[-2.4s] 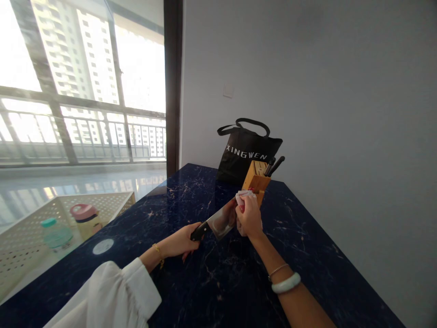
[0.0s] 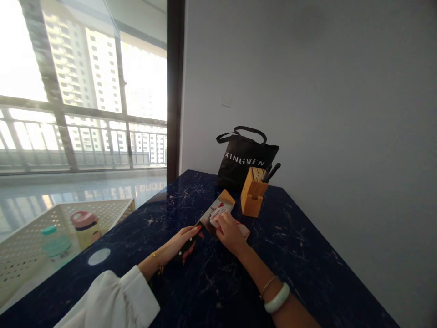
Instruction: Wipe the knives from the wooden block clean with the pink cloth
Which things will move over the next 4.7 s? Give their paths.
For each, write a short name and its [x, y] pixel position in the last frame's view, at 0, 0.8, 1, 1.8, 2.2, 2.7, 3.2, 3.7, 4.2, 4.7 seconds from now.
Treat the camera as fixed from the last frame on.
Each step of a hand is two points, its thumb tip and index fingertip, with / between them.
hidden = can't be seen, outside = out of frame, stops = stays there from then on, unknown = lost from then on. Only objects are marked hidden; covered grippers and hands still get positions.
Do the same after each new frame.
steel cleaver with black handle: [213, 215] [203, 195] [216, 199] [208, 200] [209, 204] [212, 208] [216, 212] [218, 214] stops
pink patterned cloth: [228, 220] [227, 220] [234, 225] [230, 219] [224, 215] [222, 230] [224, 236] [222, 242] stops
left hand: [199, 227]/[204, 235] [200, 228]/[193, 224] [204, 236]/[198, 229] [203, 234]/[200, 233] [199, 234]/[197, 231] [199, 237]/[197, 233] [200, 238]/[195, 236] stops
right hand: [221, 228]/[215, 223] [222, 225]/[216, 221] [222, 225]/[217, 221] [227, 222]/[221, 211] [222, 222]/[221, 210] [209, 228]/[204, 226] [210, 228]/[208, 230] [212, 227]/[209, 228] [210, 231]/[210, 231] [212, 229]/[210, 226]

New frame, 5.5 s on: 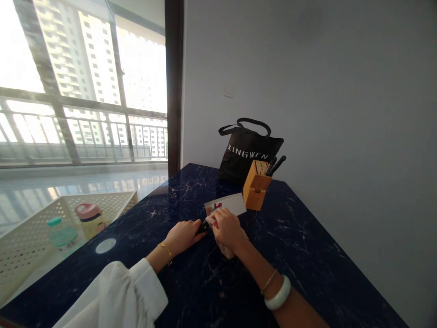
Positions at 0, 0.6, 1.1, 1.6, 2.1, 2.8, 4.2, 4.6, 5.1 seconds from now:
steel cleaver with black handle: [222, 208] [222, 207] [216, 210] [210, 207] [207, 211] [218, 207] [217, 204] [210, 210] [211, 205]
pink patterned cloth: [223, 232] [224, 231] [228, 217] [230, 213] [217, 206] [208, 207] [214, 217] [229, 210] [216, 228]
right hand: [215, 222]/[212, 220] [216, 223]/[212, 220] [226, 204]/[224, 203] [232, 195]/[231, 194] [218, 194]/[216, 189] [206, 206]/[200, 201] [205, 216]/[200, 212] [229, 200]/[225, 198] [208, 223]/[204, 222]

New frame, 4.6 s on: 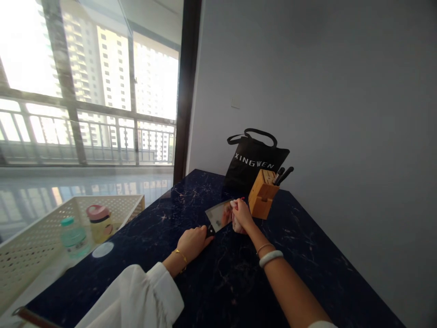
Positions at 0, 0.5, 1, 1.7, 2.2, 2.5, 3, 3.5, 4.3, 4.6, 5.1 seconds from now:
steel cleaver with black handle: [219, 216] [220, 212] [219, 215] [223, 214] [223, 212] [220, 214] [218, 212] [225, 209] [229, 204] [229, 205] [232, 206]
pink patterned cloth: [236, 217] [225, 234] [238, 220] [222, 223] [225, 239] [233, 248] [246, 237] [247, 220] [243, 222] stops
left hand: [213, 236]/[205, 235] [212, 234]/[204, 236] [213, 235]/[204, 235] [213, 237]/[205, 235] [212, 236]/[204, 235] [214, 235]/[205, 236] [219, 229]/[212, 236] [228, 223]/[233, 222] [219, 210]/[232, 221] [220, 210]/[232, 222] [224, 213]/[234, 228]
right hand: [236, 207]/[233, 205] [217, 229]/[213, 228] [237, 210]/[235, 210] [219, 214]/[216, 210] [217, 229]/[215, 226] [226, 237]/[222, 233] [236, 232]/[231, 227] [244, 220]/[240, 211] [238, 225]/[230, 212] [236, 225]/[228, 215] [236, 225]/[228, 216]

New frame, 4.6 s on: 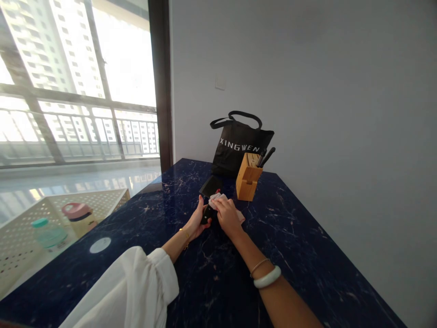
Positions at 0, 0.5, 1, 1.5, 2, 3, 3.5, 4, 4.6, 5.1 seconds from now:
steel cleaver with black handle: [212, 190] [215, 192] [214, 194] [208, 194] [200, 191] [205, 195] [202, 190] [199, 190] [206, 191] [208, 194]
pink patterned cloth: [225, 206] [228, 206] [228, 208] [218, 207] [207, 210] [228, 206] [228, 206] [228, 206] [234, 208] [236, 207]
left hand: [203, 197]/[216, 207] [207, 199]/[219, 212] [204, 198]/[219, 210] [197, 196]/[214, 205] [193, 195]/[210, 201] [204, 206]/[211, 204] [199, 202]/[202, 202] [199, 203]/[199, 199] [205, 210]/[202, 201] [207, 210]/[204, 203]
right hand: [220, 210]/[212, 200] [220, 209]/[212, 202] [218, 209]/[212, 203] [212, 213]/[204, 206] [203, 219]/[193, 211] [222, 205]/[217, 198] [223, 205]/[218, 198] [223, 206]/[218, 199] [227, 205]/[222, 199] [230, 204]/[224, 199]

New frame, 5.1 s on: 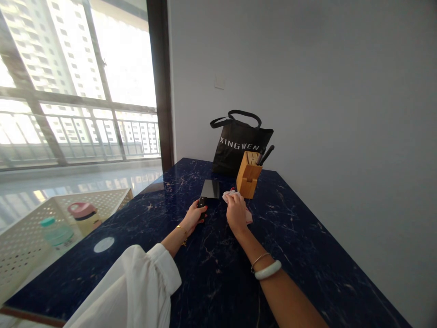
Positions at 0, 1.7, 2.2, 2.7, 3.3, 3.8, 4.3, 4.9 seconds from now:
steel cleaver with black handle: [210, 191] [215, 192] [215, 195] [215, 195] [218, 189] [249, 145] [267, 138] [248, 145]
pink patterned cloth: [236, 204] hidden hidden [247, 223] stops
left hand: [209, 207]/[206, 200] [204, 204]/[209, 206] [199, 199]/[211, 204] [202, 200]/[208, 204] [204, 196]/[212, 199] [210, 212]/[214, 206] [212, 215]/[216, 210] [214, 215]/[217, 213]

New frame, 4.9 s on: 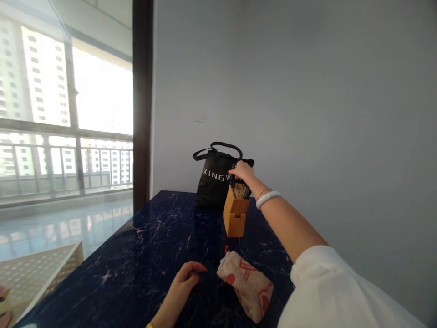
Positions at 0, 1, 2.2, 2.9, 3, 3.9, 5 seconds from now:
pink patterned cloth: [247, 283] [247, 283] [244, 258] [274, 246] [279, 250] [270, 257] [255, 262]
slim knife with black handle: hidden [263, 137] [183, 256] [188, 259] [188, 258] [202, 258] [201, 258]
left hand: [201, 274]/[205, 270] [205, 275]/[208, 267] [192, 261]/[193, 262] [197, 265]/[196, 271] [198, 264]/[197, 272] [208, 278]/[202, 281] [206, 277]/[201, 280]
right hand: [228, 171]/[236, 172] [260, 119]/[266, 130] [245, 255]/[240, 256] [299, 237]/[300, 240] [312, 248]/[319, 244] [242, 250]/[238, 240] [226, 253]/[225, 248]

